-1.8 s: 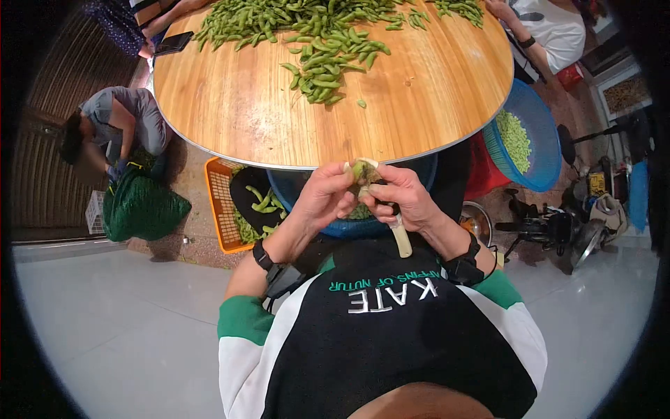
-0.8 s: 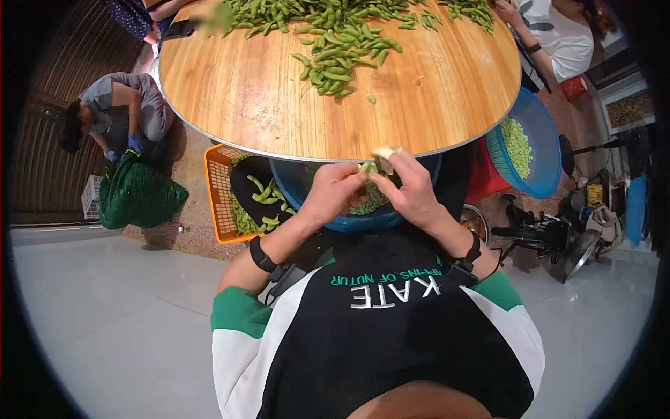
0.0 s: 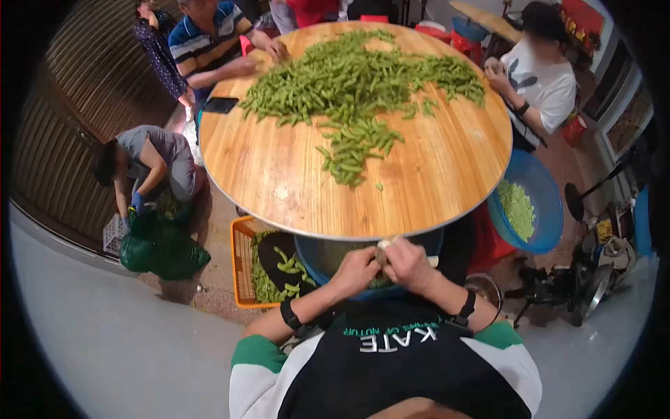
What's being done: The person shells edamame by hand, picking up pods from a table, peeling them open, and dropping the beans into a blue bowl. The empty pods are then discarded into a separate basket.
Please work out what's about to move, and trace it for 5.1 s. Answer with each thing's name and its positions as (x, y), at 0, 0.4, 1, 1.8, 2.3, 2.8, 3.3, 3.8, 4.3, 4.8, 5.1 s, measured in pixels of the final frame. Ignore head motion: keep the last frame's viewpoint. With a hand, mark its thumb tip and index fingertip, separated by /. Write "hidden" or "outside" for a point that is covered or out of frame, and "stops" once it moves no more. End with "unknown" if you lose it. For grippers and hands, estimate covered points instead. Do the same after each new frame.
small knife with cream handle: (427, 261) (421, 269) (412, 281) (401, 277) (403, 283) (404, 288) (406, 294) (409, 286) hidden hidden hidden
green edamame pod: hidden hidden hidden (380, 219) (374, 227) (377, 234) (379, 236) (380, 237) (380, 259) (381, 260) hidden
left hand: (382, 259)/(380, 261) (282, 243)/(293, 229) (329, 180)/(335, 171) (368, 227)/(367, 223) (367, 235)/(368, 232) (366, 238)/(371, 233) (369, 244)/(368, 241) (372, 245)/(371, 252) (378, 264)/(375, 263) (378, 269)/(376, 256) (307, 256)/(308, 249)
right hand: (387, 262)/(386, 247) (389, 260)/(389, 248) (394, 251)/(387, 234) (387, 233)/(375, 222) (387, 242)/(370, 233) (389, 246)/(374, 240) (391, 244)/(380, 242) (386, 250)/(383, 241) (389, 259)/(390, 247) (391, 258)/(393, 244) (384, 266)/(385, 254)

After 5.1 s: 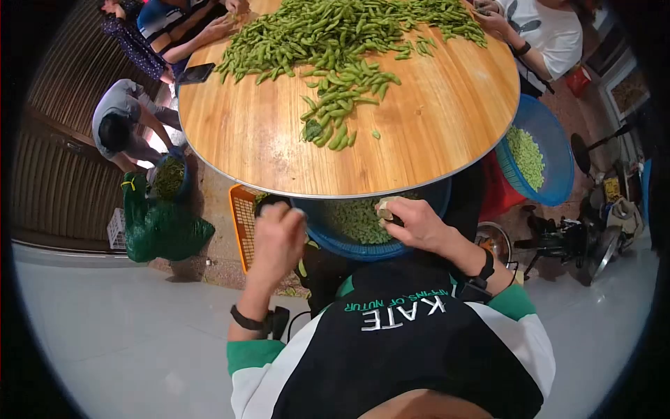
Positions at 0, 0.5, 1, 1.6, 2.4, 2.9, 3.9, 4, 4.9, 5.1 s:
small knife with cream handle: hidden (424, 244) (412, 245) (410, 248) (416, 251) (419, 252) (417, 254) (419, 255) (418, 242) (418, 240)
green edamame pod: (325, 136) (347, 159) (372, 185) (368, 194) (370, 212) (378, 205) (373, 210) (373, 211) hidden hidden
left hand: (300, 223)/(301, 215) (315, 141)/(316, 134) (361, 192)/(364, 190) (360, 198)/(365, 193) (360, 204)/(369, 204) (374, 218)/(374, 201) (370, 214)/(371, 213) (369, 215)/(371, 212) (322, 176)/(321, 169) (335, 140)/(332, 135)
right hand: (388, 226)/(388, 212) (392, 211)/(384, 199) (388, 200)/(368, 189) (384, 210)/(366, 191) (381, 220)/(369, 200) (395, 211)/(380, 203) (388, 221)/(370, 205) (385, 224)/(370, 205) (392, 207)/(382, 196) (397, 204)/(384, 191)

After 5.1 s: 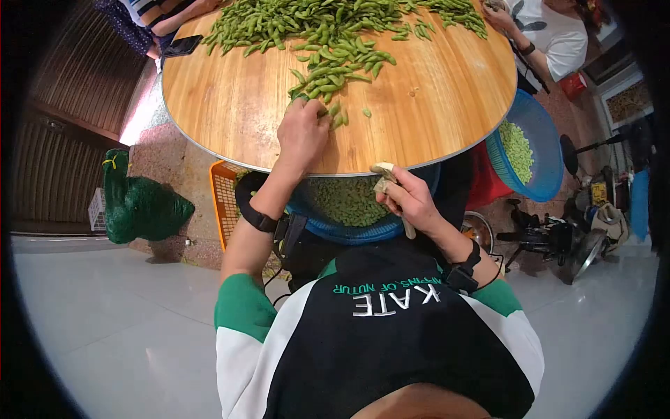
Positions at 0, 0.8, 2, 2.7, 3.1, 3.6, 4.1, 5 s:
small knife with cream handle: (407, 225) (399, 226) (404, 240) hidden hidden hidden (405, 223) (403, 226)
long green edamame pod: (333, 111) (364, 155) (364, 170) (366, 170) (370, 193) hidden hidden hidden
short green edamame pod: (337, 122) (337, 122) (337, 122) (337, 122) (337, 122) (337, 122) (342, 135) (360, 176)
left hand: (324, 116)/(321, 110) (357, 167)/(357, 161) (358, 182)/(352, 175) (360, 186)/(360, 191) (365, 201)/(363, 197) (262, 186)/(270, 169) (346, 147)/(340, 140) (350, 178)/(356, 174)
right hand: (387, 185)/(373, 171) (382, 174)/(360, 160) (382, 180)/(366, 179) (373, 182)/(380, 150) (380, 190)/(379, 172) (382, 207)/(379, 192) (385, 175)/(373, 156) (373, 192)/(357, 172)

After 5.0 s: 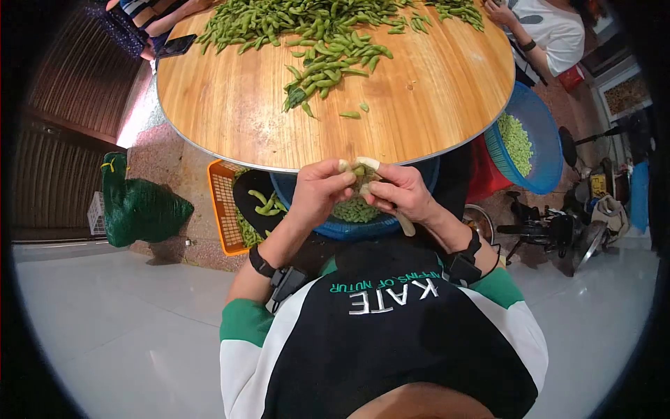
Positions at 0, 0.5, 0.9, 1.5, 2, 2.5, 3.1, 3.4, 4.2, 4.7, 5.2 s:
small green edamame pod: (350, 115) (350, 115) (350, 115) (390, 155) (380, 163) (382, 172) hidden hidden hidden hidden hidden
thin green edamame pod: (307, 109) (307, 109) (307, 109) (307, 109) (307, 109) (307, 109) (307, 109) (308, 107) (372, 170) (373, 173) (370, 191)
left hand: (349, 173)/(354, 169) (344, 182)/(345, 184) (336, 126)/(338, 120) (376, 161)/(377, 163) (367, 165)/(370, 163) (371, 175)/(373, 179) (314, 128)/(305, 124) (309, 113)/(305, 107) (368, 175)/(369, 177) (367, 178)/(368, 178) (368, 184)/(372, 184)
right hand: (373, 187)/(356, 167) (380, 186)/(374, 164) (387, 173)/(381, 158) (392, 171)/(379, 149) (386, 181)/(373, 156) (382, 189)/(374, 169) (382, 180)/(379, 174) (393, 176)/(384, 165) (383, 188)/(370, 167) (386, 191)/(369, 173) (385, 197)/(372, 179)

